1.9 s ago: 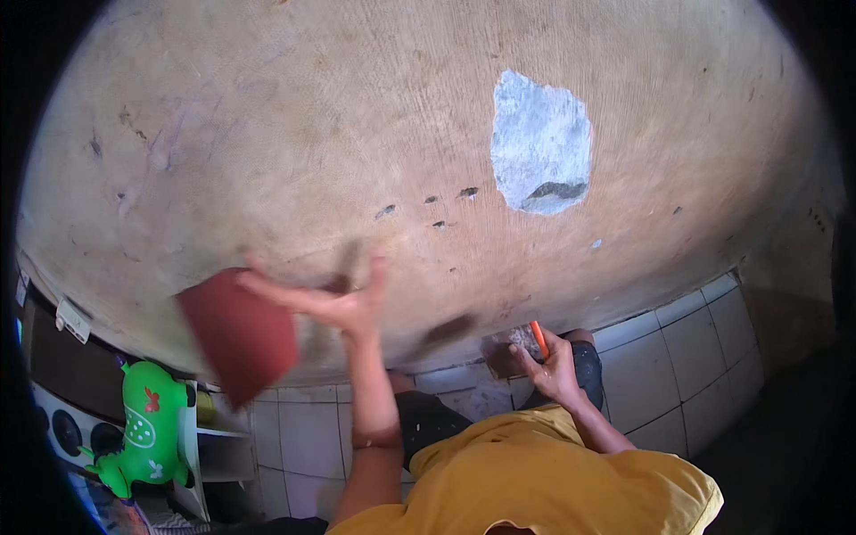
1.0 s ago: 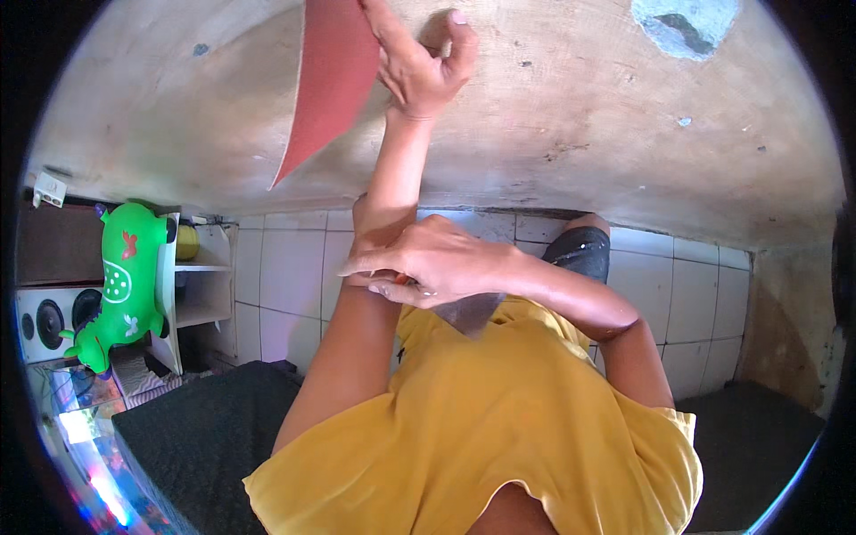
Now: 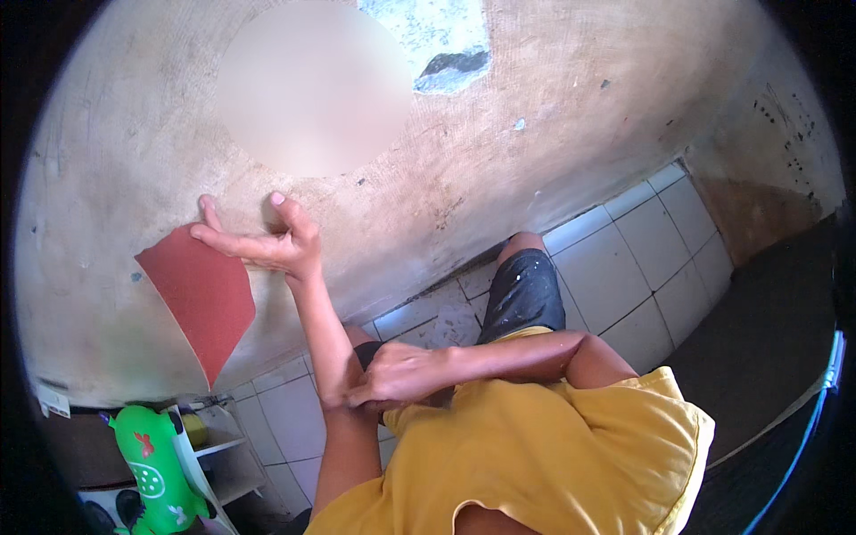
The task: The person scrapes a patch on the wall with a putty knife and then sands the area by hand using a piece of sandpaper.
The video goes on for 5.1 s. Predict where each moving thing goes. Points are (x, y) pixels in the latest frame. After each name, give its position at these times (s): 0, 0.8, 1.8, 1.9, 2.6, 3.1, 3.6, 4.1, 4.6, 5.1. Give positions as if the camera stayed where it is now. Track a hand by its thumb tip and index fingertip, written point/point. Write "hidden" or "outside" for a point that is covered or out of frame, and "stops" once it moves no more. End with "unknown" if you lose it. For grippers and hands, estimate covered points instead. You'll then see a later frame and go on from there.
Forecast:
red sandpaper sheet: (203, 297) (203, 302) hidden hidden (208, 278) (205, 262) (201, 271) (205, 272) (210, 277) (204, 267)
putty knife with orange handle: (388, 400) (434, 369) (480, 269) (475, 264) (352, 204) (351, 188) (342, 187) (345, 187) (353, 191) (352, 185)
right hand: (382, 398)/(359, 396) (392, 373)/(381, 364) (491, 250)/(478, 257) (485, 255)/(474, 251) (370, 199)/(365, 176) (366, 178)/(364, 157) (361, 177)/(364, 157) (364, 177)/(364, 157) (370, 179)/(367, 163) (367, 173)/(367, 158)

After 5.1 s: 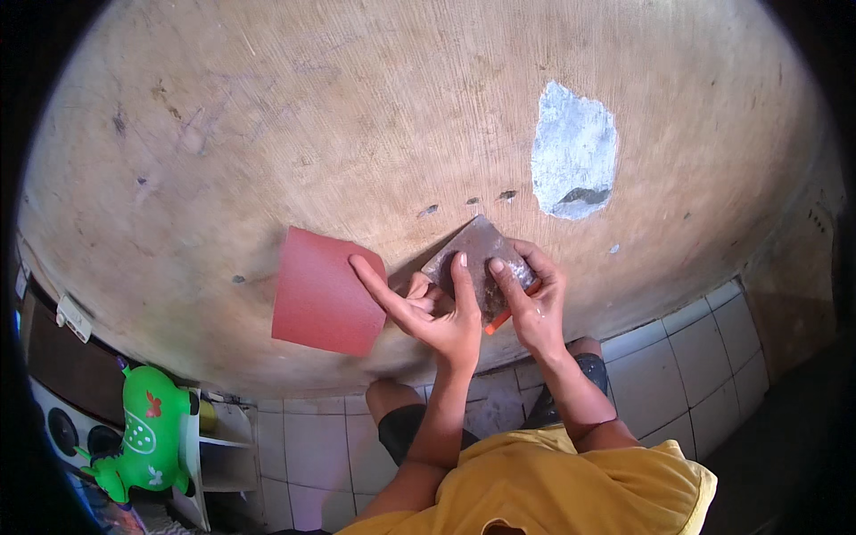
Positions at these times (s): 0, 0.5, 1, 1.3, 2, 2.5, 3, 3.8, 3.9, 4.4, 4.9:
red sandpaper sheet: (328, 292) (327, 300) (316, 289) (316, 289) (321, 282) stops

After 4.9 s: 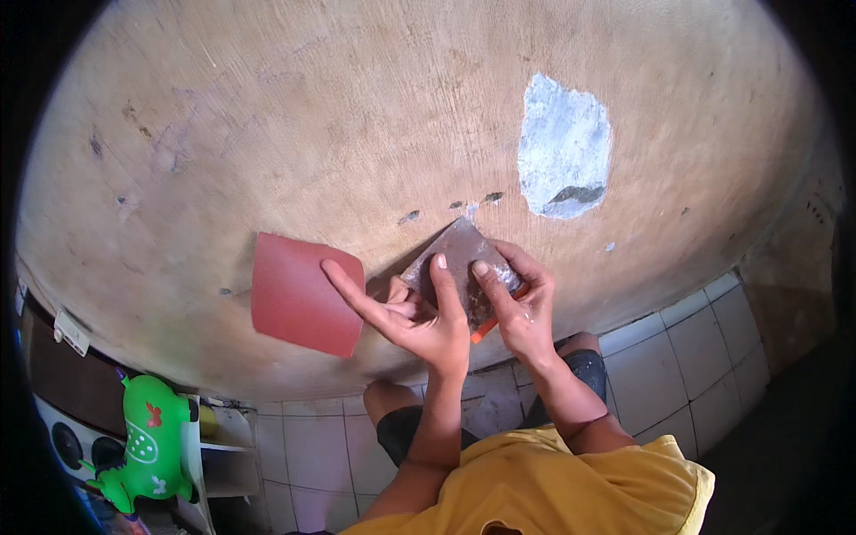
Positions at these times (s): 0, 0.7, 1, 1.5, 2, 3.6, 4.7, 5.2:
red sandpaper sheet: (306, 294) (309, 291) (310, 296) (309, 288) (318, 310) (268, 364) stops
putty knife with orange handle: (461, 272) (468, 270) (463, 276) (465, 269) (475, 283) (487, 254) (481, 254) (498, 262)
left hand: (435, 264)/(335, 267) (437, 253)/(327, 260) (436, 260)/(331, 265) (437, 256)/(329, 261) (444, 272)/(344, 280) (329, 300)/(268, 331) (326, 300)/(270, 319) (326, 303)/(271, 324)
right hand: (480, 266)/(477, 249) (486, 264)/(483, 249) (482, 266)/(480, 248) (483, 262)/(481, 246) (492, 284)/(489, 263) (507, 243)/(509, 235) (509, 237)/(503, 243) (519, 250)/(512, 256)

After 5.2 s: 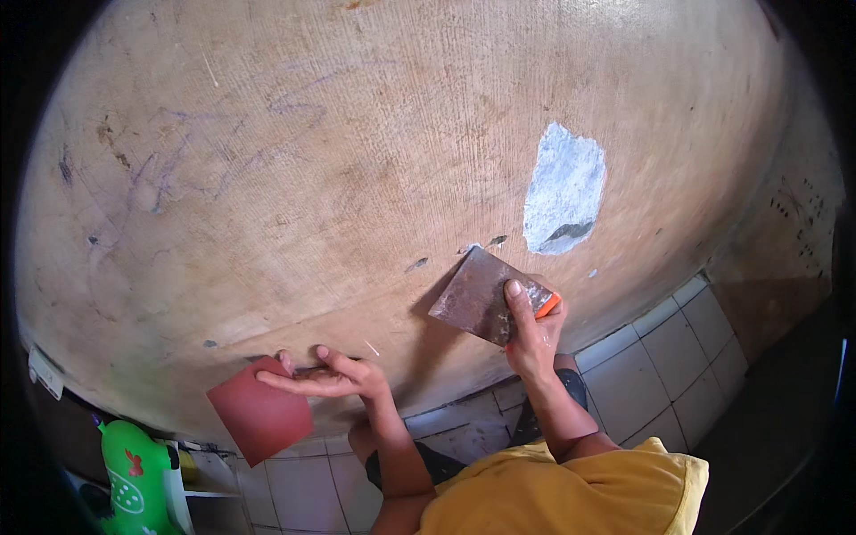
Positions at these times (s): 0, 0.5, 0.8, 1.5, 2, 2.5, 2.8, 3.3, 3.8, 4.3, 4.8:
red sandpaper sheet: (261, 409) (256, 407) (259, 404) (255, 408) (254, 406) (259, 405) (258, 412) (177, 431) (167, 418) stops
putty knife with orange handle: (490, 297) (482, 301) (484, 303) (467, 292) (478, 297) (476, 281) (488, 313) (532, 281) (533, 278) (525, 279) (520, 277)
left hand: (315, 349)/(258, 373) (315, 348)/(256, 369) (317, 348)/(258, 369) (314, 348)/(255, 370) (312, 345)/(254, 367) (313, 346)/(254, 368) (312, 346)/(255, 370) (209, 358)/(167, 389) (199, 353)/(159, 382) stops
right hand: (511, 283)/(502, 289) (506, 288)/(499, 288) (507, 292)/(500, 289) (501, 279)/(491, 274) (504, 277)/(493, 286) (505, 257)/(491, 270) (508, 300)/(502, 297) (533, 271)/(533, 265) (534, 265)/(537, 260) (526, 269)/(530, 263) (523, 269)/(528, 263)

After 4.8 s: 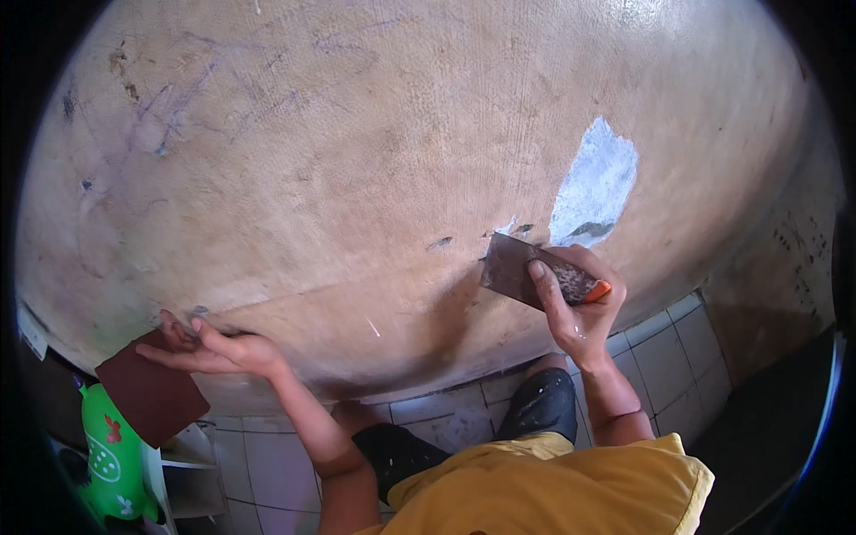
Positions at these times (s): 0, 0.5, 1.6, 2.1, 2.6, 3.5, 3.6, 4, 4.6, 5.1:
left hand: (194, 316)/(145, 345) (194, 318)/(145, 347) (185, 334)/(147, 347) (184, 337)/(145, 349) (185, 338)/(146, 349) (184, 347)/(146, 350) (181, 346)/(145, 350) (183, 347)/(145, 348) stops

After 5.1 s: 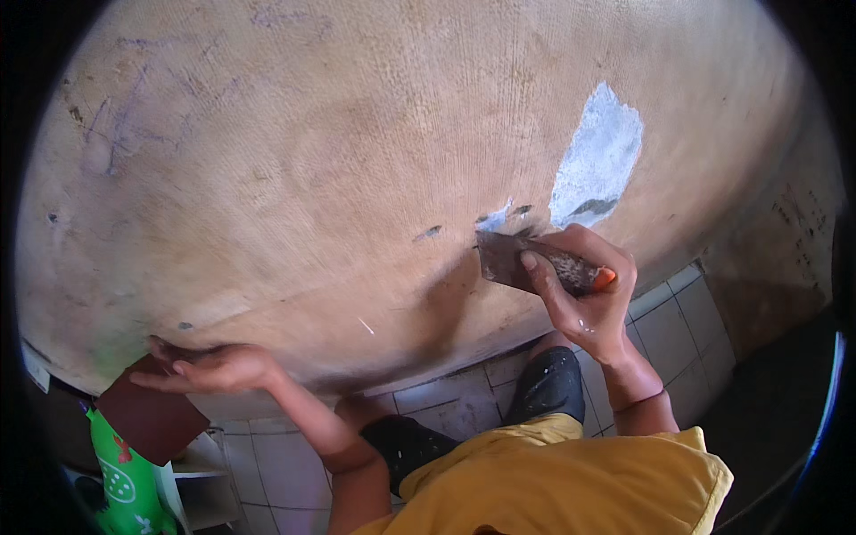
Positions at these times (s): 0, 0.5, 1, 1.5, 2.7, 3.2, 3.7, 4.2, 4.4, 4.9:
red sandpaper sheet: (152, 409) (154, 412) (152, 411) (148, 404) (261, 430) (172, 423) (172, 407) (167, 408) (169, 416) (168, 417)
putty knife with orange handle: (538, 265) (546, 265) (557, 252) (500, 269) (557, 341) (529, 359) (523, 333) (539, 315) (532, 299) (529, 274)
left hand: (173, 365)/(138, 372) (174, 366)/(140, 375) (172, 365)/(138, 373) (173, 364)/(135, 372) (277, 320)/(208, 380) (187, 344)/(151, 385) (194, 330)/(153, 367) (192, 337)/(157, 368) (194, 348)/(157, 374) (195, 352)/(158, 377)
right hand: (536, 263)/(539, 250) (537, 259)/(536, 247) (536, 255)/(539, 241) (506, 270)/(508, 256) (567, 328)/(563, 314) (535, 336)/(528, 321) (540, 318)/(523, 316) (550, 314)/(543, 296) (547, 294)/(545, 271) (541, 271)/(540, 262)

